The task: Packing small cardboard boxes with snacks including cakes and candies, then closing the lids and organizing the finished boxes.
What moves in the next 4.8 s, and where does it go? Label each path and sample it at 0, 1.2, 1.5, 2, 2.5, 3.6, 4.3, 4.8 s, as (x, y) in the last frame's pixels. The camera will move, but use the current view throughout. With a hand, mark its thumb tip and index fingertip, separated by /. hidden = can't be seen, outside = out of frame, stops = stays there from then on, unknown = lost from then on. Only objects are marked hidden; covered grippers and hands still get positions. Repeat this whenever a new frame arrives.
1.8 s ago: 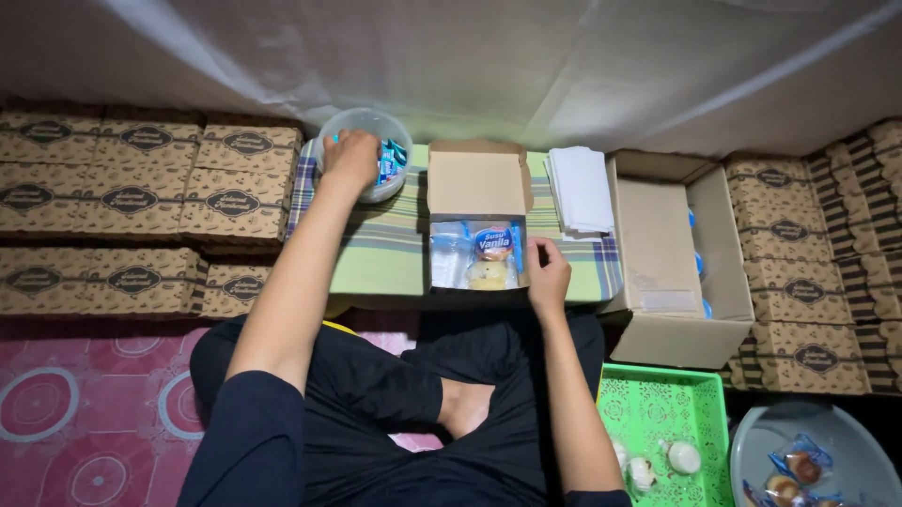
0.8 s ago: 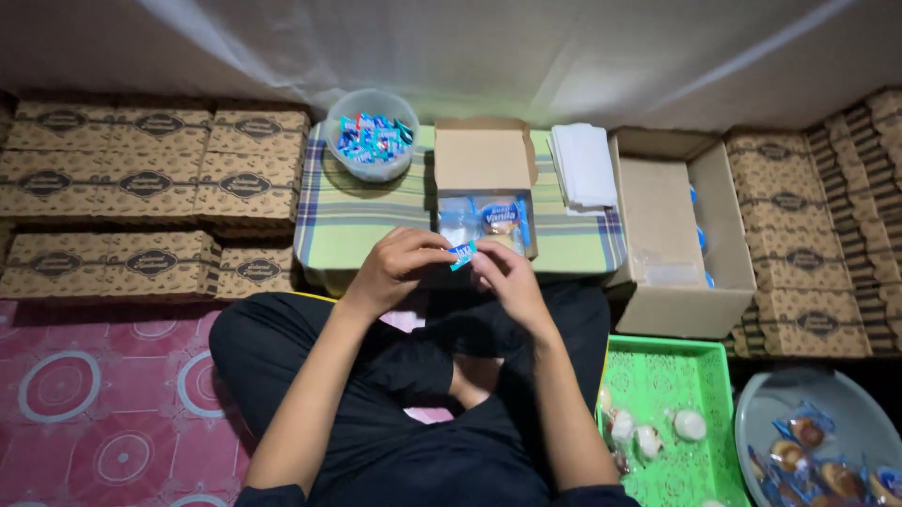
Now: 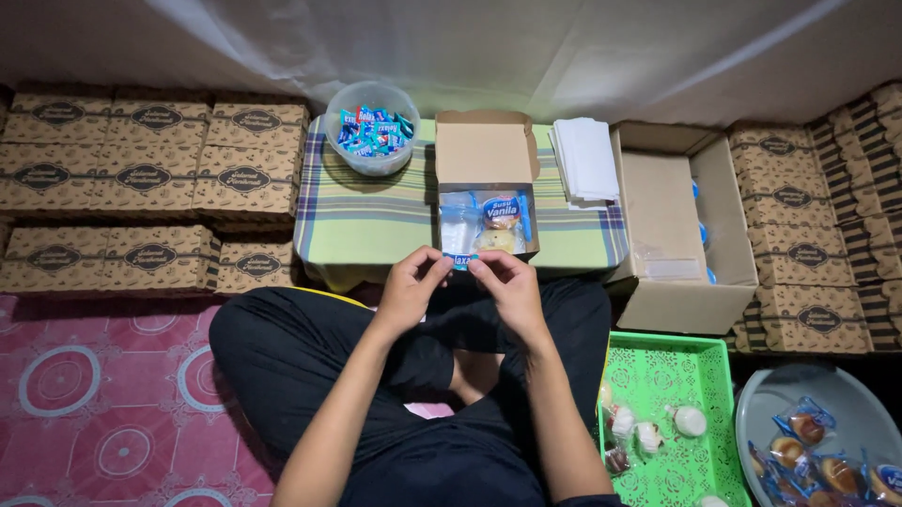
blue wrapped candy: (461, 262) (459, 265) (480, 210) (464, 203) (462, 202) (457, 211) hidden hidden
patterned brown snack box: (486, 206) (486, 206) (486, 206) (486, 206) (486, 206) (485, 214) (489, 226) (490, 227)
left hand: (448, 261)/(451, 269) (452, 267)/(451, 259) (434, 234)/(436, 219) (452, 238)/(456, 204) (452, 240)/(454, 201) (442, 180)/(422, 157) (444, 266)/(452, 229) (442, 267)/(453, 234)
right hand: (467, 263)/(470, 259) (474, 266)/(473, 259) (492, 213)/(492, 208) (487, 212)/(474, 208) (484, 212)/(472, 210) (537, 174)/(544, 161) (538, 262)/(535, 227) (536, 266)/(535, 230)

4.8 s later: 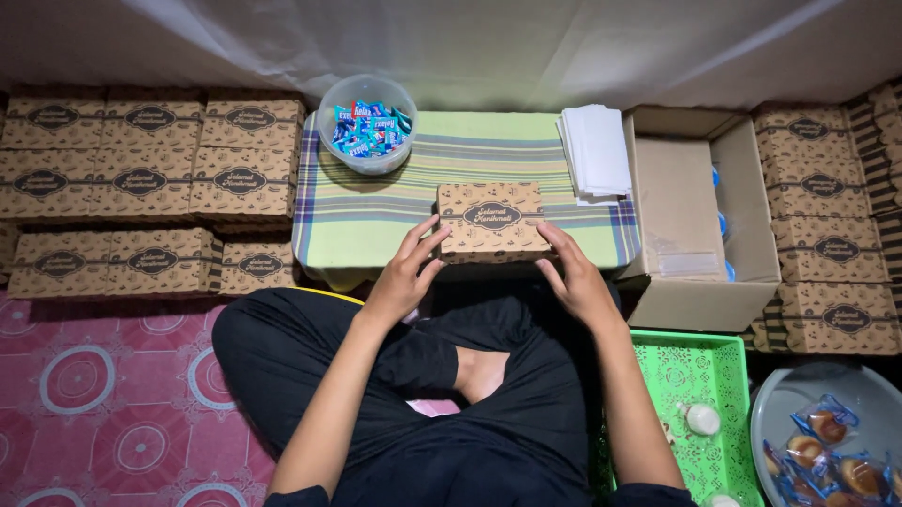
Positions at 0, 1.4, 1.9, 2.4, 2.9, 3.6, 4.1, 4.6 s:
left hand: (442, 264)/(452, 230) (455, 270)/(451, 237) (474, 271)/(481, 234) (480, 269)/(478, 234) (490, 272)/(474, 236) (459, 258)/(449, 225) (450, 251)/(435, 224) (441, 245)/(434, 226)
right hand: (539, 261)/(537, 224) (544, 263)/(539, 235) (550, 260)/(542, 233) (547, 265)/(541, 238) (517, 271)/(537, 240) (517, 258)/(520, 230) (526, 251)/(548, 224) (530, 247)/(534, 235)

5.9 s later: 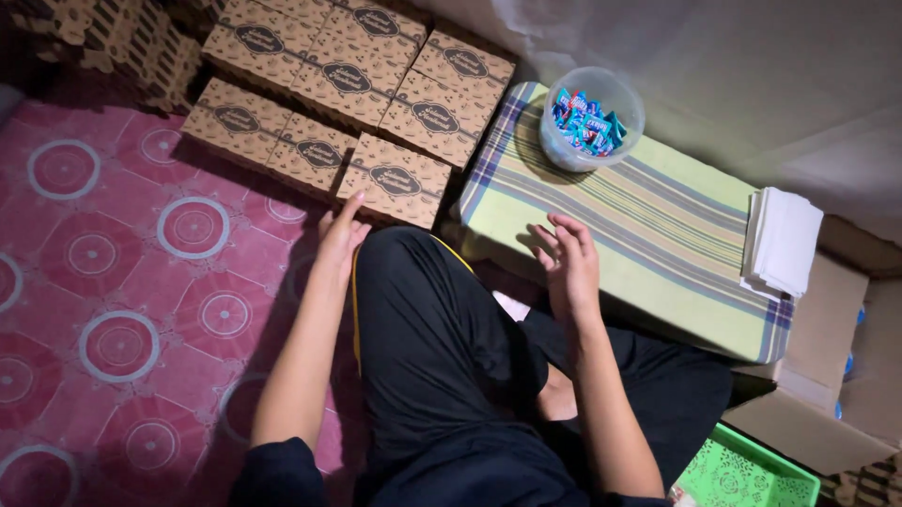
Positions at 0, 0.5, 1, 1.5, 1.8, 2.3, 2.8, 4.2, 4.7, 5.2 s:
patterned brown snack box: (395, 182) (410, 197) (406, 194) (432, 186) stops
patterned brown snack box: hidden hidden hidden hidden hidden hidden hidden outside outside (767, 331)
left hand: (362, 192)/(333, 208) (376, 211)/(354, 223) (370, 202)/(355, 222) (371, 210)/(345, 218) (478, 200)/(470, 193) (634, 266)/(633, 228) (630, 267)/(629, 228) (624, 273)/(624, 231) (748, 414)/(808, 325) (711, 385)/(680, 237)
right hand: (559, 228)/(556, 217) (574, 245)/(571, 237) (589, 259)/(586, 251) (658, 275)/(659, 266) (687, 277)/(701, 268) (680, 271)/(691, 260) (683, 272)/(695, 261) outside outside (717, 366)/(813, 314)

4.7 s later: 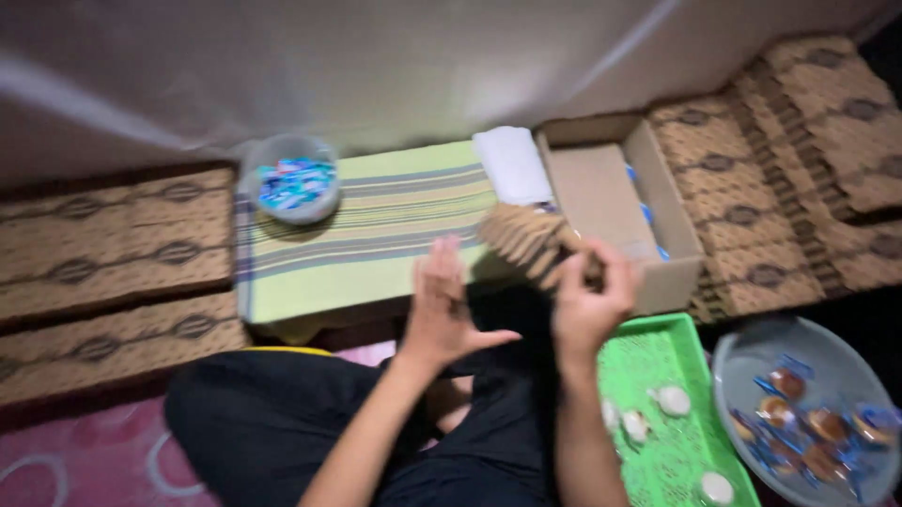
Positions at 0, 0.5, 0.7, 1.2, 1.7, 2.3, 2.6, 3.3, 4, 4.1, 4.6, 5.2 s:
patterned brown snack box: (533, 242) (308, 333) (332, 352) (368, 352) (385, 309) (385, 247) (385, 243) (375, 235) stops
white paper napkin: hidden hidden hidden hidden hidden hidden (503, 164) (504, 161) (519, 145) (527, 136) (396, 274) (391, 300)
left hand: (516, 337)/(464, 254) (435, 349)/(332, 254) (390, 347)/(361, 267) (389, 380)/(388, 326) (411, 373)/(403, 336) (383, 267)/(367, 236) (377, 254)/(369, 239) (372, 265)/(355, 250) (363, 289)/(347, 271) (361, 292)/(345, 272) (390, 275)/(411, 282) (413, 304)/(390, 317)
right hand: (577, 258)/(585, 246) (419, 335)/(442, 249) (459, 306)/(488, 237) (489, 276)/(484, 270) (495, 279)/(463, 279) (463, 226)/(473, 199) (439, 210)/(461, 206) (510, 191)/(521, 183) (538, 172)/(538, 171) (547, 179)/(544, 175) (451, 293)/(450, 293) (401, 310)/(413, 275)

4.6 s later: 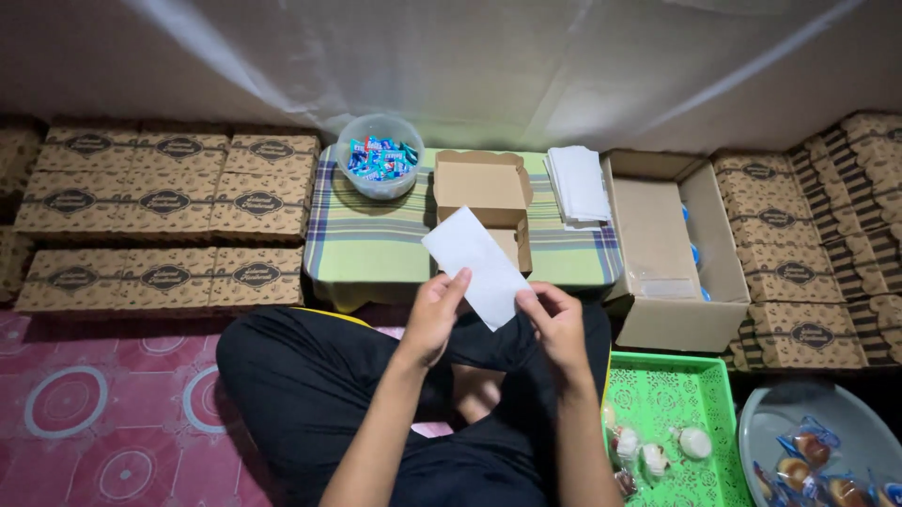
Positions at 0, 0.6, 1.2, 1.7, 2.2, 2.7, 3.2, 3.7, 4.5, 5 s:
white paper napkin: (476, 266) (471, 288) (485, 293) (478, 289) (483, 259) (475, 236) (470, 237) (470, 242) (478, 240) (470, 240)
left hand: (470, 266)/(485, 277) (485, 298)/(460, 306) (468, 297)/(472, 296) (437, 281)/(438, 278) (466, 294)/(459, 290) (506, 296)/(494, 257) (525, 286)/(486, 267) (535, 289)/(500, 278) (501, 310)/(482, 273) (495, 309)/(475, 264)
right hand: (518, 294)/(516, 295) (474, 301)/(488, 271) (466, 309)/(485, 270) (502, 288)/(506, 279) (510, 235)/(507, 228) (490, 224)/(486, 221) (491, 222)/(481, 213) (493, 223)/(482, 217) (504, 262)/(500, 264) (498, 256)/(494, 238)

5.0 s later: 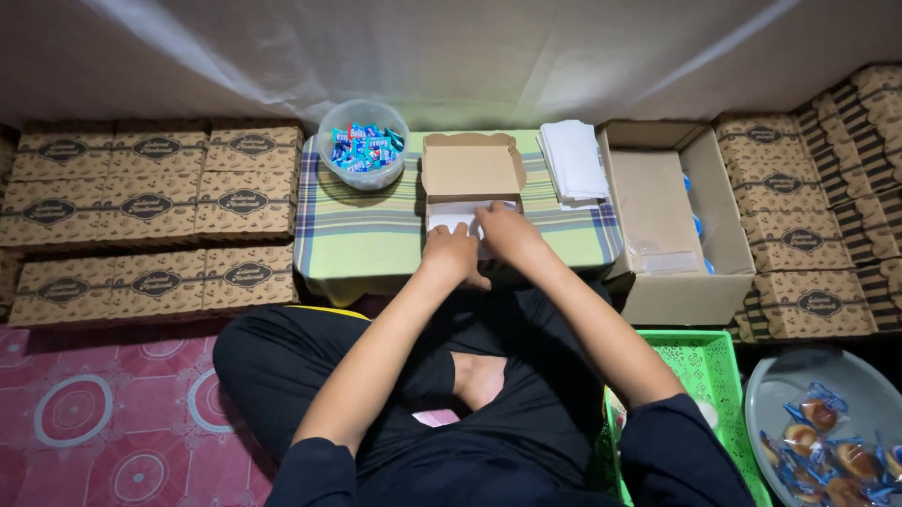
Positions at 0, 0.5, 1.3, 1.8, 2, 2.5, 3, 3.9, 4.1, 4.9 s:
white paper napkin: (459, 221) (459, 224) (467, 232) (461, 226) (467, 233) (467, 241) stops
left hand: (487, 290)/(465, 245) (491, 289)/(467, 230) (491, 288)/(461, 237) (489, 285)/(460, 239) (474, 294)/(468, 244) (434, 260)/(422, 249) (434, 259)/(423, 250) (429, 261)/(419, 251) (428, 262)/(418, 253) (422, 267)/(407, 255)
right hand: (489, 236)/(485, 218) (485, 233)/(483, 218) (496, 233)/(492, 234) (493, 236)/(490, 239) (496, 225)/(492, 213) (520, 251)/(519, 247) (521, 251)/(518, 248) (650, 305)/(652, 298) (687, 311)/(690, 305) (676, 252)/(694, 251)

